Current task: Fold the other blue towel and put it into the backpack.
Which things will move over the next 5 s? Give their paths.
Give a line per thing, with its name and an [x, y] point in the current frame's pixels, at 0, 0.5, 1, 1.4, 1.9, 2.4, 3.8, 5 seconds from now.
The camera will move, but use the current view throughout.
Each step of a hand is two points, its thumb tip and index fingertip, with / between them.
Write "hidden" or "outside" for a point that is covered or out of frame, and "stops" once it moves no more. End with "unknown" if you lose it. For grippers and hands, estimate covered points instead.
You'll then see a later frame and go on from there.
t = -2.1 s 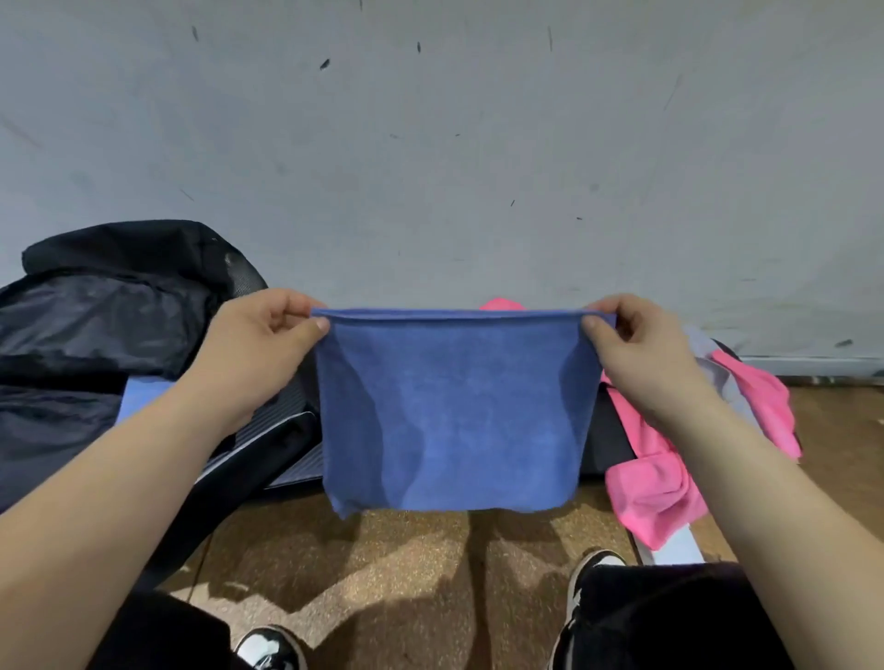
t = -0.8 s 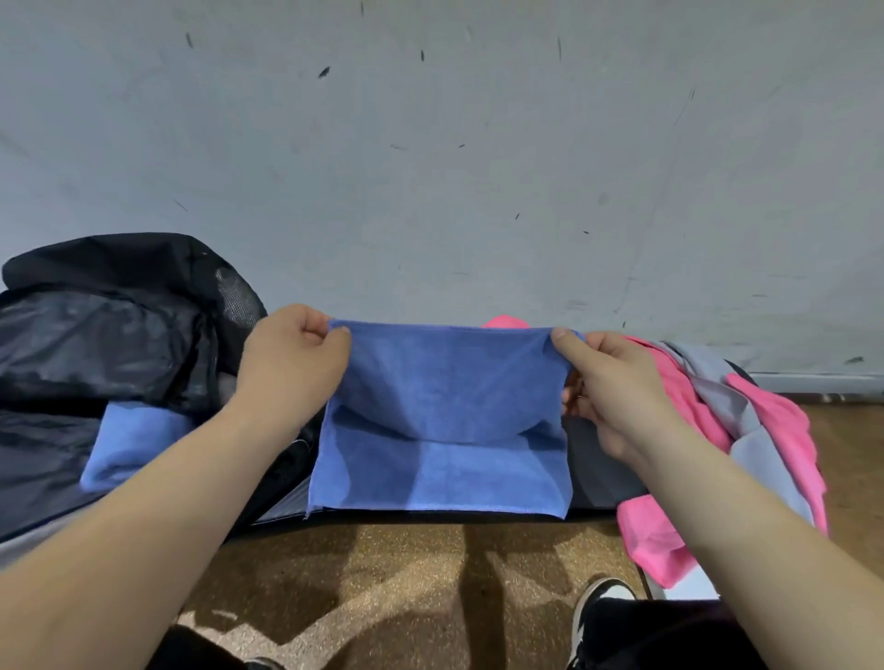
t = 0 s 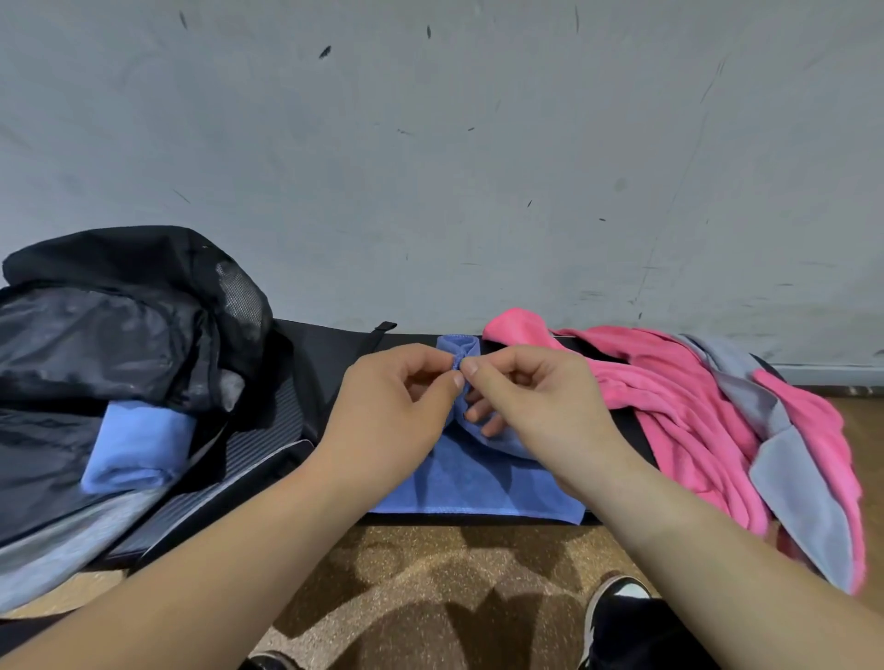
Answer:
blue towel: [467, 459] [458, 434] [478, 429] [452, 506] [451, 435] [455, 428] [453, 433] [451, 441]
left hand: [457, 374]/[467, 376] [442, 340]/[439, 341] [365, 309]/[375, 299] [388, 323]/[386, 323] [388, 324]/[394, 324] [391, 393]/[399, 387] [401, 410]/[403, 391] [424, 405]/[418, 347]
right hand: [470, 361]/[465, 384] [493, 362]/[494, 325] [562, 354]/[513, 317] [533, 336]/[537, 331] [507, 330]/[503, 322] [515, 398]/[516, 384] [514, 415]/[508, 391] [430, 448]/[451, 424]

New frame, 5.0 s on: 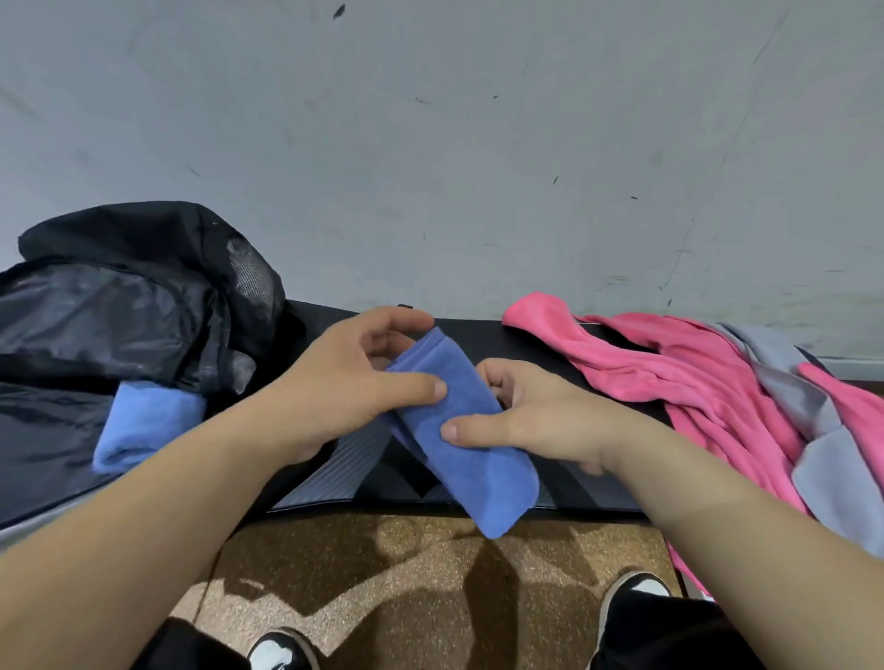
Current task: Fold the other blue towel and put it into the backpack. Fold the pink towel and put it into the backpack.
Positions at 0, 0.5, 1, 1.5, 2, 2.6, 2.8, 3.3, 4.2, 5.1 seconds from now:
blue towel: [467, 431] [348, 386] [10, 424] [84, 392] [115, 425] [66, 429] stops
pink towel: [684, 394] [684, 394] [684, 394] [684, 394] [684, 394] [684, 394] [684, 394] [688, 419] [547, 429] [454, 457]
black and gray backpack: [108, 359] [108, 359] [108, 359] [79, 370] [76, 385] [101, 363] stops
left hand: [439, 392]/[433, 329] [307, 390]/[334, 383] outside [11, 393]/outside [32, 421]/[68, 414] [298, 313]/[310, 310] [429, 332]/[437, 324] [538, 371]/[543, 361] [494, 359]/[495, 368] [430, 439]/[404, 437]
right hand: [444, 439]/[466, 413] [301, 354]/[344, 366] [80, 379]/[105, 341] [61, 258]/[95, 281] [100, 381]/[87, 360] [348, 372]/[354, 376] [487, 368]/[488, 377] [647, 392]/[648, 378] [562, 327]/[573, 339] [519, 341]/[542, 351]

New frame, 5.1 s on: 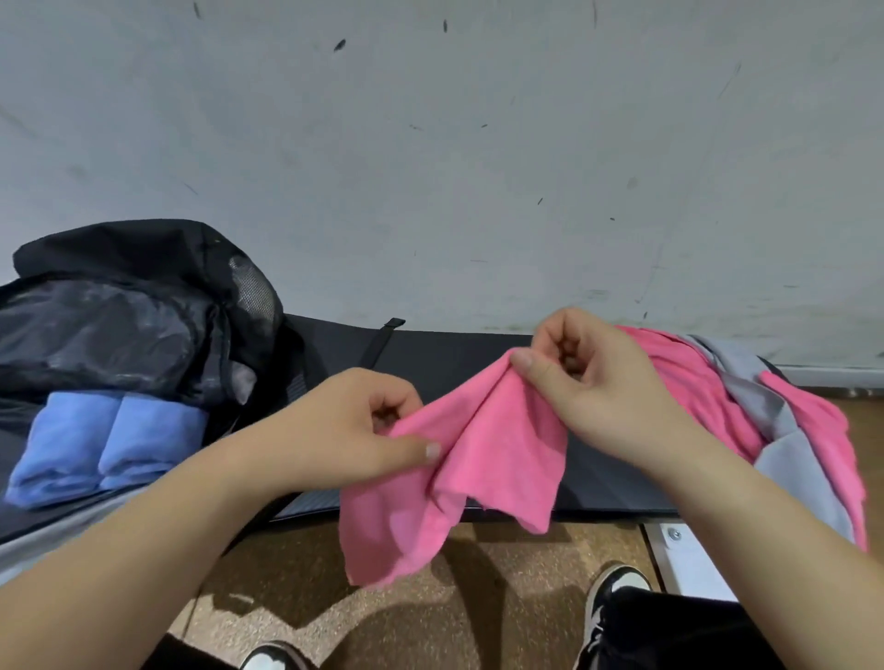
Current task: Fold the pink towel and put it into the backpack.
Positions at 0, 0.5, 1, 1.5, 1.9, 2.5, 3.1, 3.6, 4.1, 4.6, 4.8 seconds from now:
pink towel: [463, 463] [434, 471] [433, 458] [457, 464] [469, 474] [443, 442] [435, 460] [439, 461] [433, 463] [410, 528] [420, 514]
left hand: [437, 447]/[412, 445] [307, 371]/[294, 391] [366, 385]/[369, 395] [451, 391]/[486, 369] [461, 388]/[467, 381] [423, 362]/[409, 330] [451, 369]/[453, 366] [451, 364]/[451, 363] [452, 377]/[437, 376] [352, 314]/[336, 316] [356, 331]/[346, 334]
right hand: [516, 357]/[538, 366] [583, 343]/[597, 348] [547, 359]/[557, 373] [479, 360]/[477, 368] [479, 391]/[485, 394] [494, 350]/[503, 347] [464, 360]/[455, 356] [472, 371]/[451, 370] [468, 393]/[442, 356] [495, 473]/[521, 445] [526, 447]/[518, 418]

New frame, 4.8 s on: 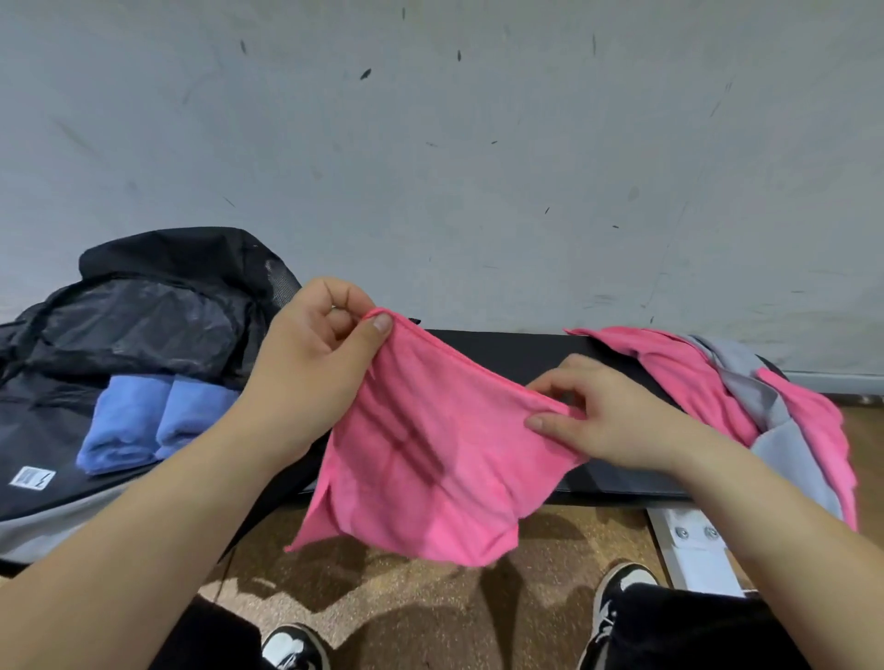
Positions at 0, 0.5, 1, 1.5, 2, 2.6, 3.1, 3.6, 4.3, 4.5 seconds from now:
pink towel: [435, 449] [453, 432] [490, 415] [490, 429] [489, 421] [483, 430] [476, 409] [481, 411] [484, 410] [488, 404]
left hand: [381, 314]/[374, 316] [364, 309]/[359, 313] [349, 301]/[341, 303] [360, 336]/[363, 331] [366, 345]/[382, 332] [373, 326]/[386, 328] [396, 323]/[399, 317] [456, 427]/[462, 421] [486, 464]/[487, 415] [493, 455]/[490, 415]
right hand: [528, 423]/[521, 399] [545, 407]/[578, 395] [637, 351]/[624, 344] [642, 353]/[634, 337] [633, 353]/[617, 325] [614, 333]/[605, 333] [572, 332]/[571, 314] [582, 463]/[574, 432] [589, 445]/[588, 436] [597, 428]/[603, 421]

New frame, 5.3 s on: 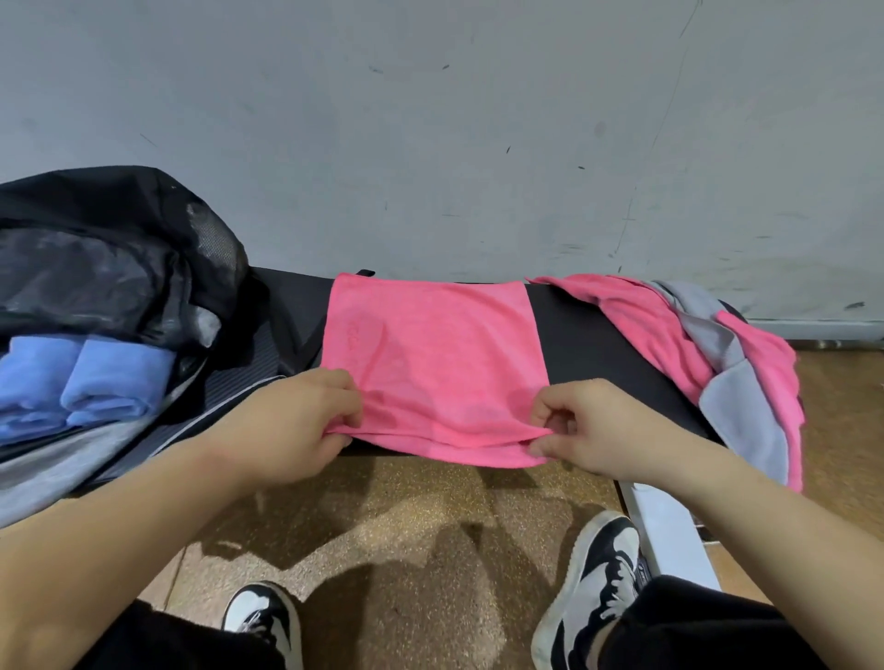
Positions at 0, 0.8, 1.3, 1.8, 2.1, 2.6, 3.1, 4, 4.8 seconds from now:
pink towel: [437, 367] [422, 377] [437, 383] [442, 394] [441, 392] [429, 377] [402, 400] [392, 408] [390, 362]
left hand: [345, 438]/[354, 434] [333, 421]/[322, 423] [361, 480]/[338, 480] [383, 315]/[400, 296] [369, 336]/[378, 317] [344, 314]/[332, 316] [384, 312]/[403, 309] [406, 320]/[416, 307] [316, 285]/[331, 275]
right hand: [528, 454]/[546, 437] [489, 431]/[498, 392] [483, 406]/[519, 403] [534, 323]/[527, 309] [536, 327]/[534, 325] [525, 282]/[520, 293] [419, 283]/[418, 291] [413, 280]/[388, 317] [471, 277]/[467, 275]

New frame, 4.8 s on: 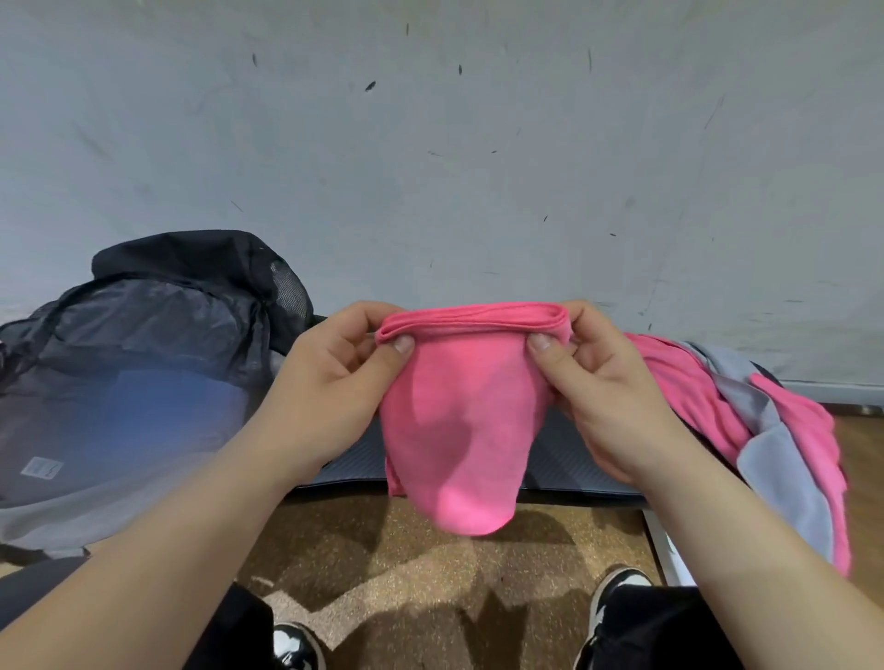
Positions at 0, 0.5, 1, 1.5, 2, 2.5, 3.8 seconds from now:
pink towel: [464, 412] [486, 448] [475, 412] [473, 399] [473, 413] stops
left hand: [404, 343]/[419, 337] [436, 331]/[440, 334] [430, 322]/[441, 319] [429, 340]/[438, 336] [420, 424]/[427, 418] [460, 422]/[482, 411] [438, 400]/[456, 398]
right hand: [536, 343]/[531, 341] [535, 330]/[539, 342] [518, 329]/[516, 323] [520, 350]/[517, 340] [515, 431]/[516, 425] [514, 469]/[523, 463] [531, 408]/[517, 404]

